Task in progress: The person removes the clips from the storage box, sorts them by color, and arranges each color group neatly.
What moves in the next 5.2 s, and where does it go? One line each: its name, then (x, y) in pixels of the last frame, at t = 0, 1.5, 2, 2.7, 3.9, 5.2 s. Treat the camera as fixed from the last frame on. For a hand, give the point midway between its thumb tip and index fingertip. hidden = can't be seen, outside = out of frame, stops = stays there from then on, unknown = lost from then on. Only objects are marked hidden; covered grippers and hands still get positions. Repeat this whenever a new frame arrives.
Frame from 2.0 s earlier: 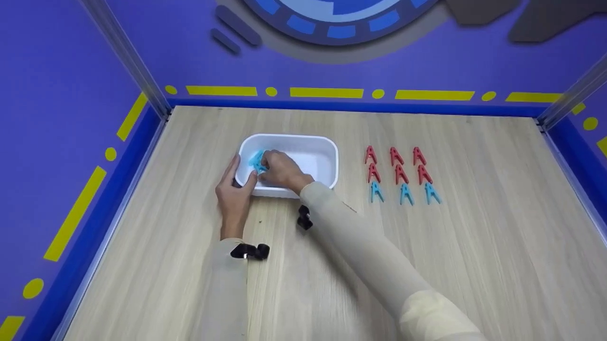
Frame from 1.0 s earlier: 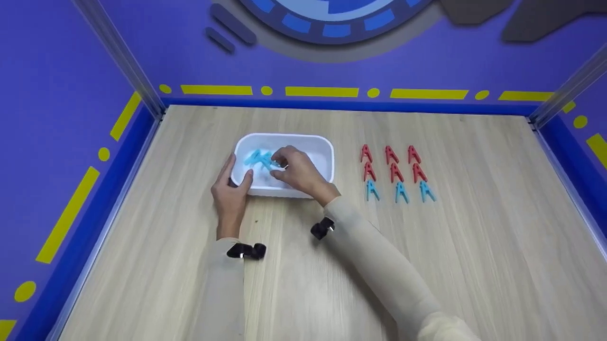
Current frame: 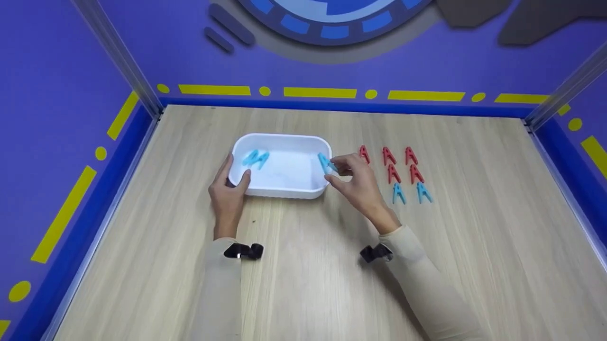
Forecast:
blue clip: (326, 164) (376, 197) (376, 206) stops
right hand: (332, 173) (382, 207) (380, 215) (377, 217) (376, 203) (283, 164)

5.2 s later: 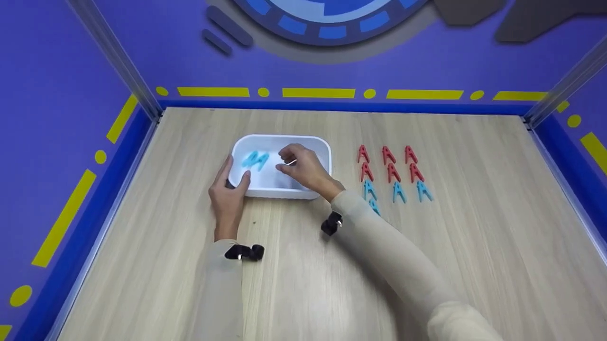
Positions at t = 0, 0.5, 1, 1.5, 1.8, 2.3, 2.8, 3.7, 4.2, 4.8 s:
blue clip: (262, 161) (262, 161) (261, 162) (259, 164) (262, 162) (263, 168) (264, 167) (285, 156) (317, 159) (362, 170)
right hand: (283, 165) (271, 165) (265, 168) (267, 171) (272, 171) (274, 168) (272, 172) (291, 164) (323, 167) (366, 178)

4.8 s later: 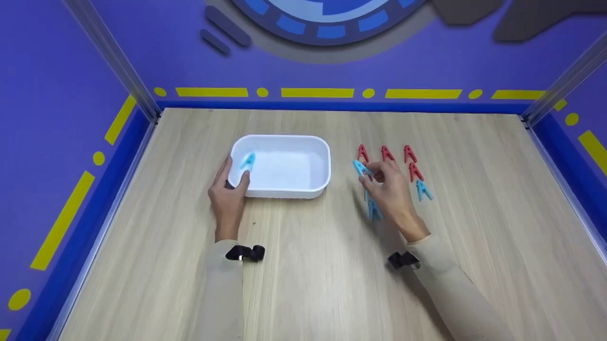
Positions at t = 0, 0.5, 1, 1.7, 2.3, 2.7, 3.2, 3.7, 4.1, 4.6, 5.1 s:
blue clip: (361, 170) (390, 181) (404, 195) (404, 207) stops
right hand: (366, 178) (393, 189) (408, 202) (407, 217) (405, 216) (406, 211) (383, 192) (327, 177) (296, 173) (273, 177) (264, 173)

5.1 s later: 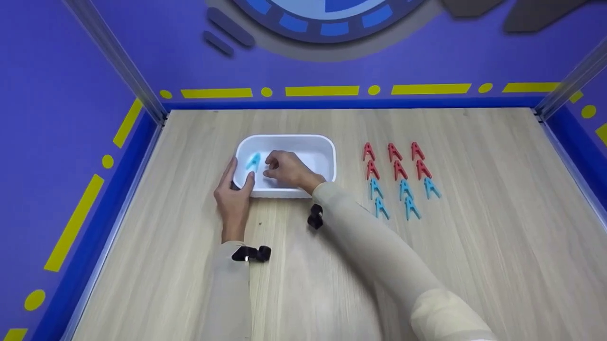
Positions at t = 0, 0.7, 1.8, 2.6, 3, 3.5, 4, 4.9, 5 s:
blue clip: (254, 161) (254, 162) (260, 166) (282, 157) (305, 165) (351, 175) (397, 188) (442, 201) (443, 203)
right hand: (269, 173) (263, 170) (269, 172) (292, 165) (315, 175) (358, 185) (404, 197) (450, 211) (451, 212)

